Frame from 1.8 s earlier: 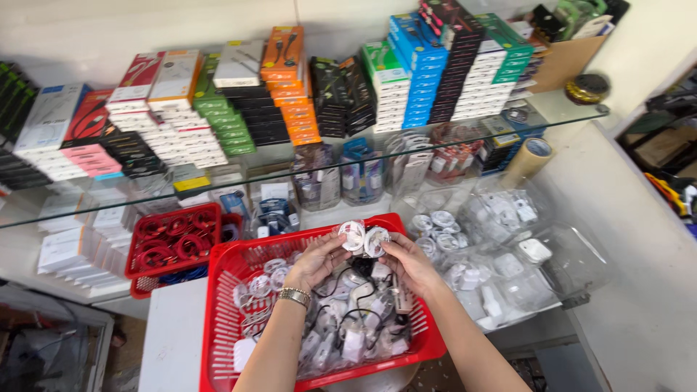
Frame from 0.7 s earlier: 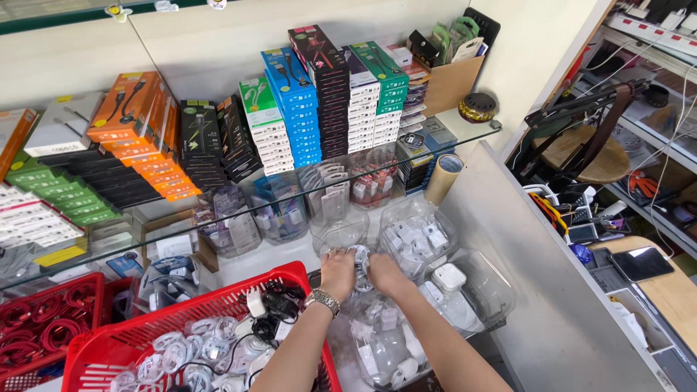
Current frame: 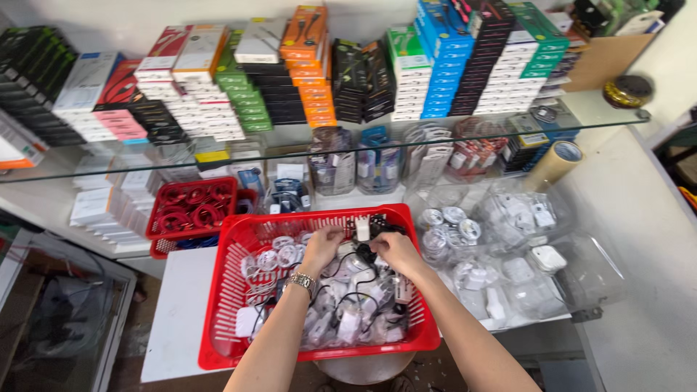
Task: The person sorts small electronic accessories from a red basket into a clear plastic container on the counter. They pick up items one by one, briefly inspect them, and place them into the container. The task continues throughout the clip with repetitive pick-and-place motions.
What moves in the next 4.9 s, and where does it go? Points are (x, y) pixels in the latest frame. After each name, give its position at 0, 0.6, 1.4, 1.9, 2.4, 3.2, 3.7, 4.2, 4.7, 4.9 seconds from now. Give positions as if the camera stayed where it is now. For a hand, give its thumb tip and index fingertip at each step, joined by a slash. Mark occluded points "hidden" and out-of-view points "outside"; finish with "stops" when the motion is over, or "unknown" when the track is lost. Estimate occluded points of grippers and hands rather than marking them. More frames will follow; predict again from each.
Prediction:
white square earphone case: hidden hidden (357, 238) (389, 236) (388, 239) (385, 239) (390, 240) (393, 230) (425, 232) (401, 237)
white square earphone case: hidden hidden hidden hidden hidden hidden hidden (348, 215) (355, 222) (356, 227)
left hand: (341, 234)/(342, 230) (344, 246)/(338, 241) (342, 235)/(350, 236) (366, 257)/(354, 252) (366, 254)/(353, 252) (353, 250)/(348, 245) (360, 251)/(347, 249) (335, 224)/(338, 222) (348, 227)/(354, 214) (349, 227)/(356, 216)
right hand: (375, 245)/(372, 241) (360, 275)/(360, 274) (373, 237)/(375, 229) (401, 239)/(402, 233) (399, 241)/(396, 235) (398, 241)/(395, 235) (402, 243)/(400, 237) (404, 232)/(399, 225) (431, 222)/(411, 214) (404, 223)/(384, 222)

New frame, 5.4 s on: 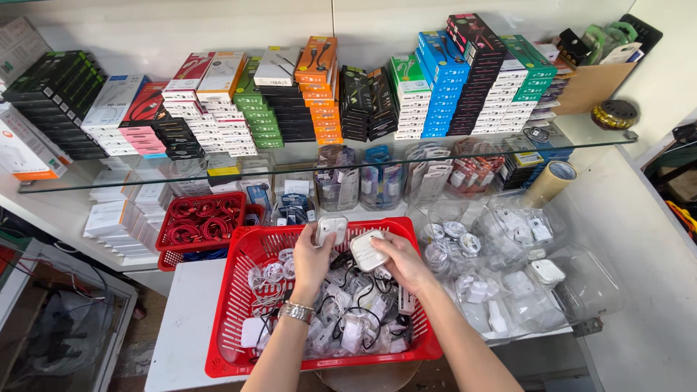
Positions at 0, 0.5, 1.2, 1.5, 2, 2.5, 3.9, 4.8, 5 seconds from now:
white square earphone case: (368, 250) (395, 289) (466, 245) (537, 252) (535, 308) (530, 311) stops
white square earphone case: (331, 231) (330, 233) (435, 235) (516, 253) (532, 303) hidden hidden hidden hidden
white square earphone case: hidden hidden hidden hidden hidden hidden (332, 290) (365, 285) (365, 253)
left hand: (334, 236)/(326, 229) (322, 236)/(324, 225) (428, 244)/(426, 223) (518, 256)/(514, 235) (550, 274)/(551, 272) (542, 260)/(545, 258) (327, 302)/(331, 283) (362, 288)/(360, 278) (353, 256)/(354, 248)
right hand: (375, 239)/(366, 237) (392, 274)/(386, 271) (471, 251)/(473, 238) (533, 263)/(535, 247) (530, 315)/(531, 311) (536, 274)/(541, 277) (385, 283)/(376, 276) (389, 325)/(389, 306) (378, 267)/(385, 257)

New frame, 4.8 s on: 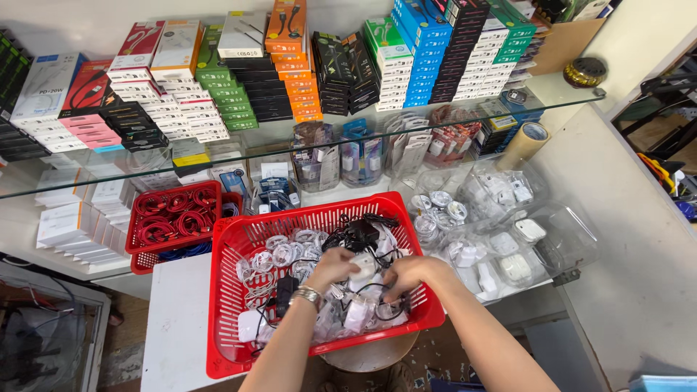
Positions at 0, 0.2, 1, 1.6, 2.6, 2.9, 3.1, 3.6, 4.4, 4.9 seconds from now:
white square earphone case: (363, 265) (363, 233) (487, 228) (564, 242) (524, 267) stops
left hand: (359, 268)/(355, 258) (350, 237)/(349, 229) (468, 222)/(472, 217) (549, 236)/(549, 230) (507, 204)/(516, 204) (441, 209)/(449, 207) (399, 217)/(407, 215) (327, 244)/(330, 239) (335, 251)/(334, 251) (338, 220)/(347, 228)
right hand: (392, 301)/(388, 282) (377, 246)/(381, 234) (504, 221)/(486, 221) (572, 241)/(565, 236) (533, 209)/(527, 206) (462, 219)/(457, 212) (418, 228)/(414, 221) (374, 246)/(382, 222) (382, 237)/(374, 221) (367, 237)/(356, 216)

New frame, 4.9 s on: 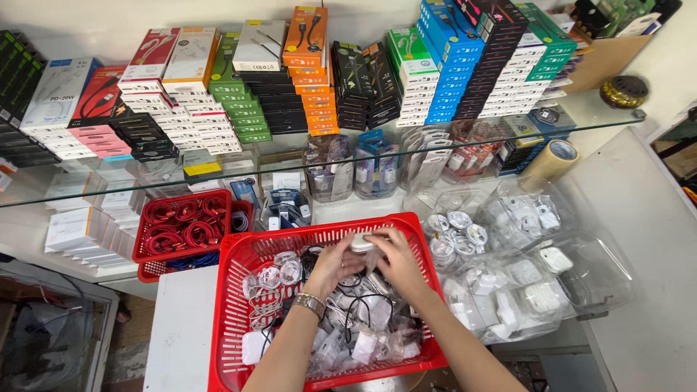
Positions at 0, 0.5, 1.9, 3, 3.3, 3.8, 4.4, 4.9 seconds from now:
white square earphone case: (363, 243) (366, 234) (584, 276) (574, 291) stops
left hand: (351, 238)/(360, 246) (360, 245)/(364, 226) (572, 266)/(573, 266) (512, 227)/(520, 226) (423, 226)/(430, 225) (352, 266)/(354, 250) (302, 240)/(298, 242) (343, 253)/(344, 247)
right hand: (381, 260)/(370, 238) (390, 253)/(390, 236) (592, 277)/(592, 268) (529, 236)/(523, 233) (450, 236)/(444, 235) (380, 265)/(384, 245) (379, 231)/(384, 222) (381, 257)/(387, 246)

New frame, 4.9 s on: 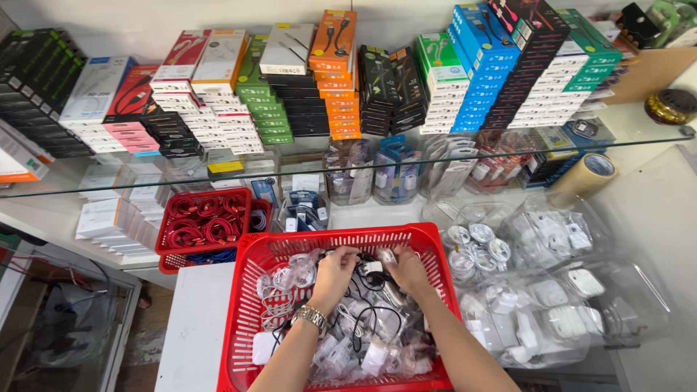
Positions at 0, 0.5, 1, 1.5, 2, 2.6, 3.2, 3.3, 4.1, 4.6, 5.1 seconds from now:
white square earphone case: (387, 257) (399, 244) (433, 257) (437, 257) (513, 253) (612, 297) (585, 306) (586, 306) (597, 309) stops
white square earphone case: hidden hidden hidden (404, 253) (488, 248) (601, 287) (559, 273) (570, 275) (578, 277) stops
left hand: (352, 258)/(354, 252) (385, 246)/(388, 237) (385, 284)/(394, 281) (394, 244)/(399, 241) (492, 247)/(481, 231) (602, 296)/(590, 272) (570, 291)/(571, 289) (578, 288)/(578, 286) (455, 233)/(462, 231) (364, 283)/(367, 280) (340, 288)/(344, 285)
right hand: (389, 264)/(396, 252) (411, 250)/(406, 237) (441, 260)/(439, 253) (449, 251)/(435, 242) (522, 249)/(512, 237) (629, 293)/(640, 284) (593, 314)/(586, 312) (587, 318)/(578, 315) (481, 249)/(473, 245) (404, 271)/(399, 261) (384, 315)/(385, 292)

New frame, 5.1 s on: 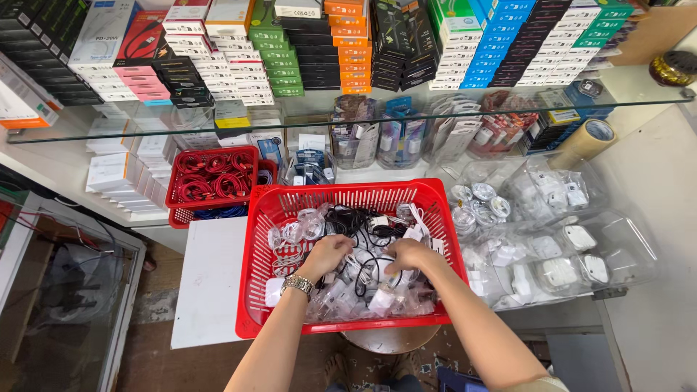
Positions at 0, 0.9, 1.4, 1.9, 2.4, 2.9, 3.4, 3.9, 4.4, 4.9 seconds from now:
white square earphone case: hidden (380, 223) (391, 225) (457, 215) (543, 235) (563, 240) (556, 244) (548, 248) stops
left hand: (348, 246)/(351, 244) (364, 229)/(370, 222) (370, 214)/(374, 218) (443, 222)/(445, 208) (530, 234)/(530, 222) (562, 228)/(563, 225) (497, 207)/(503, 204) (360, 211)/(364, 208) (305, 236)/(296, 231) (314, 236)/(308, 231)
right hand: (389, 273)/(389, 253) (386, 229)/(386, 207) (405, 227)/(407, 194) (475, 218)/(476, 184) (551, 238)/(545, 223) (552, 243)/(559, 231) (534, 201)/(534, 204) (391, 222)/(390, 222) (354, 268)/(351, 254) (342, 250)/(349, 242)

